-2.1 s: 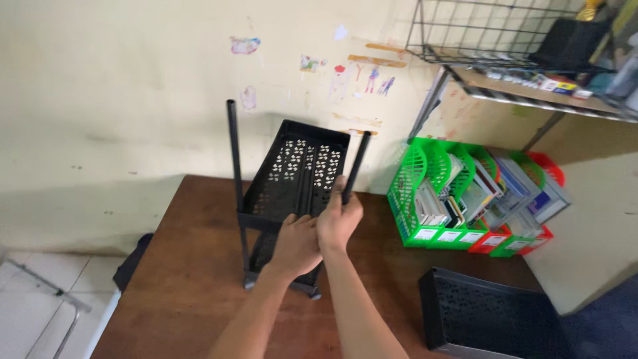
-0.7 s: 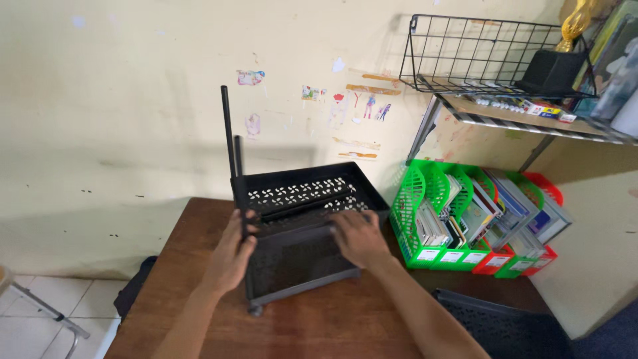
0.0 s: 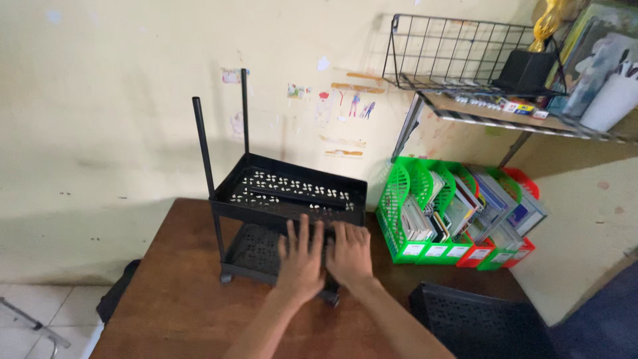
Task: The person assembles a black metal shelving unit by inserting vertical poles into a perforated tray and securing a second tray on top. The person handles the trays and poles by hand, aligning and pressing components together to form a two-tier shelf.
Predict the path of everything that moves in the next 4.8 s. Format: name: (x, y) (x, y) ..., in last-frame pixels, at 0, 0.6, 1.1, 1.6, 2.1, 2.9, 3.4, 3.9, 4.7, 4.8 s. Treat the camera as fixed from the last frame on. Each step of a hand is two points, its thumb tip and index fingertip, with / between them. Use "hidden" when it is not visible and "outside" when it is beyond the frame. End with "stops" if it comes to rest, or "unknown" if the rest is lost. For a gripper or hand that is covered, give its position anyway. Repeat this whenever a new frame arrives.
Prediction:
black two-tier wheeled rack: (284, 209) (291, 209) (291, 209) (296, 209) (285, 211) (292, 220) (295, 222) (298, 217) (293, 201) (289, 200)
left hand: (324, 268)/(320, 224) (321, 257)/(303, 238) (249, 249)/(253, 214) (266, 256)/(262, 212) (287, 260)/(273, 239) (246, 244)/(244, 235) (221, 245)/(222, 209) (283, 268)/(296, 223) (315, 268)/(305, 234) (313, 276)/(320, 242)
right hand: (332, 243)/(335, 226) (347, 246)/(342, 229) (329, 250)/(330, 218) (324, 253)/(325, 222) (292, 263)/(281, 243) (320, 249)/(310, 219) (357, 255)/(358, 218) (346, 261)/(356, 223) (332, 273)/(326, 231) (317, 268)/(312, 230)

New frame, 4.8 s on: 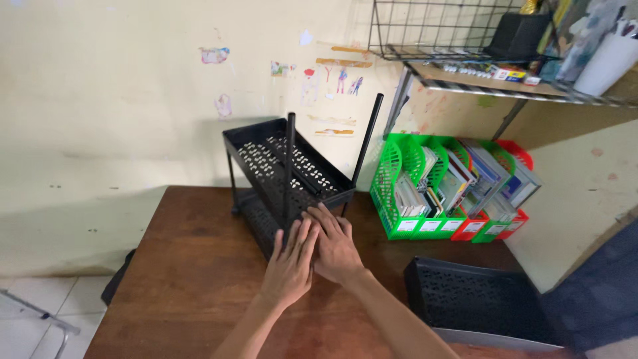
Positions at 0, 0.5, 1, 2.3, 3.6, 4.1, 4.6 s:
black two-tier wheeled rack: (281, 182) (281, 184) (264, 183) (271, 202) (271, 205) (276, 204) (280, 203)
black metal pole: (296, 170) (296, 170) (296, 170) (296, 170) (274, 199) (362, 160) (350, 186)
left hand: (309, 258)/(314, 224) (270, 239)/(273, 195) (276, 237)/(275, 196) (203, 221)/(198, 196) (318, 258)/(306, 226) (311, 256)/(297, 226) (333, 260)/(323, 244)
right hand: (313, 250)/(306, 212) (329, 222)/(318, 188) (297, 250)/(285, 212) (342, 221)/(336, 188) (306, 221)/(310, 201) (328, 213)/(327, 208) (332, 198)/(341, 225)

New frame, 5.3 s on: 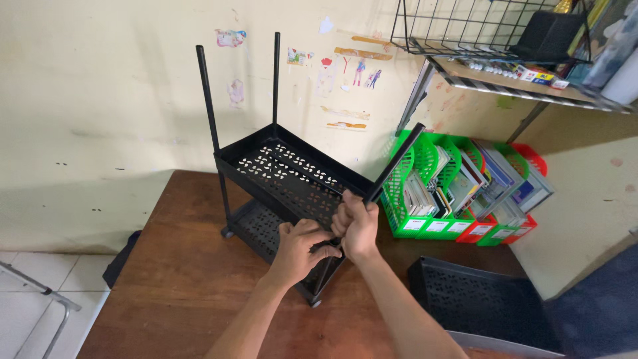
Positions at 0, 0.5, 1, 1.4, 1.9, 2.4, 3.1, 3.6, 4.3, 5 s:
black two-tier wheeled rack: (286, 194) (286, 192) (285, 194) (292, 187) (282, 187) (286, 192) (292, 187) (291, 184) (294, 180) (300, 187)
black metal pole: (379, 184) (361, 188) (360, 191) (358, 193) (354, 187) (352, 189) (349, 188) (341, 185) (336, 179) (398, 158)
left hand: (338, 255)/(329, 243) (337, 249)/(333, 240) (343, 253)/(335, 243) (335, 248)/(333, 236) (340, 250)/(331, 237) (338, 250)/(328, 239) (336, 245)/(327, 233) (332, 242)/(322, 231) (328, 228)/(318, 220) (271, 207)/(270, 199)
right hand: (347, 192)/(357, 218) (340, 199)/(339, 225) (332, 212)/(344, 232) (338, 199)/(335, 223) (355, 161)/(356, 192) (332, 169)/(359, 194) (398, 113)/(374, 157) (364, 114)/(348, 149) (362, 135)/(336, 163) (343, 217)/(339, 200)

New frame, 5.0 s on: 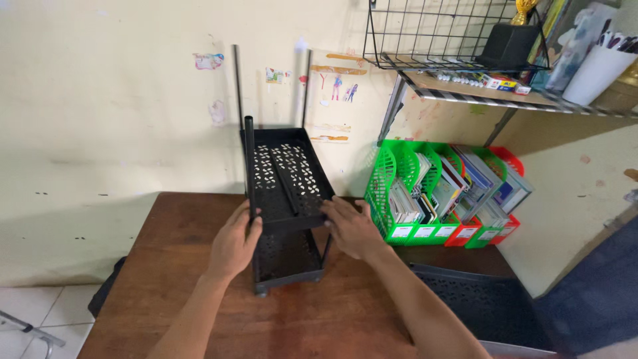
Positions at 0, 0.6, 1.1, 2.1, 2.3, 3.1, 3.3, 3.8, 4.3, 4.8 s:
black two-tier wheeled rack: (285, 197) (275, 198) (263, 202) (280, 207) (280, 203) (298, 191) (303, 193) (306, 194) (312, 193) (276, 187)
left hand: (258, 219)/(256, 212) (293, 264)/(294, 220) (291, 254)/(275, 231) (210, 235)/(205, 195) (255, 244)/(247, 200) (291, 245)/(286, 226) (285, 257)/(290, 219) (273, 251)/(284, 206) (309, 251)/(317, 208) (287, 259)/(292, 231)
right hand: (329, 225)/(324, 209) (308, 246)/(302, 214) (292, 253)/(278, 224) (337, 233)/(339, 202) (325, 239)/(330, 209) (310, 260)/(299, 228) (305, 256)/(295, 220) (338, 236)/(336, 203) (350, 232)/(371, 198) (307, 241)/(288, 206)

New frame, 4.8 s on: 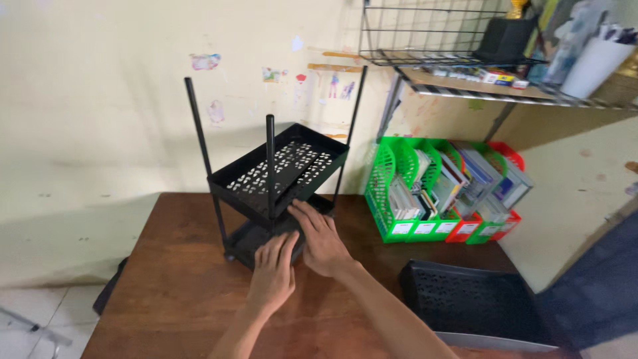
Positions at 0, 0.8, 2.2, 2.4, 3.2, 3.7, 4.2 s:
black two-tier wheeled rack: (279, 189) (276, 202) (276, 205) (278, 200) (281, 203) (275, 207) (279, 208)
black metal pole: (290, 183) (290, 183) (290, 183) (290, 183) (280, 193) (287, 154) (319, 173)
left hand: (290, 261)/(295, 233) (241, 248)/(240, 211) (312, 276)/(314, 236) (304, 273)/(295, 224) (253, 256)/(248, 221) (282, 217)/(279, 204) (320, 227)/(318, 213)
right hand: (310, 243)/(291, 208) (313, 232)/(304, 195) (320, 256)/(305, 226) (322, 251)/(308, 218) (275, 217)/(302, 222) (306, 215)/(305, 207) (319, 237)/(322, 222)

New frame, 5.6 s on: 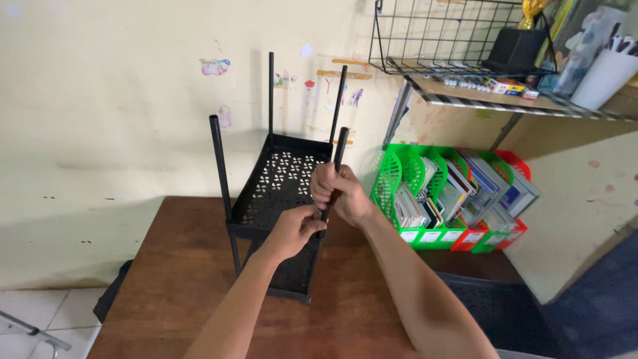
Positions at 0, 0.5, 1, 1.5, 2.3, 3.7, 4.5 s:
black two-tier wheeled rack: (281, 204) (283, 205) (281, 204) (281, 201) (277, 203) (274, 211) (266, 214)
black metal pole: (333, 179) (340, 178) (334, 176) (334, 177) (334, 181) (318, 201) (235, 210)
left hand: (326, 224)/(320, 223) (322, 248)/(317, 232) (324, 243)/(318, 232) (324, 242)/(318, 235) (325, 244)/(318, 234) (317, 251)/(302, 253) (250, 269)/(255, 259)
right hand: (330, 164)/(334, 186) (351, 156)/(342, 187) (347, 153)/(341, 184) (331, 160)/(327, 190) (332, 164)/(330, 193) (338, 196)/(316, 208) (289, 254)/(276, 242)

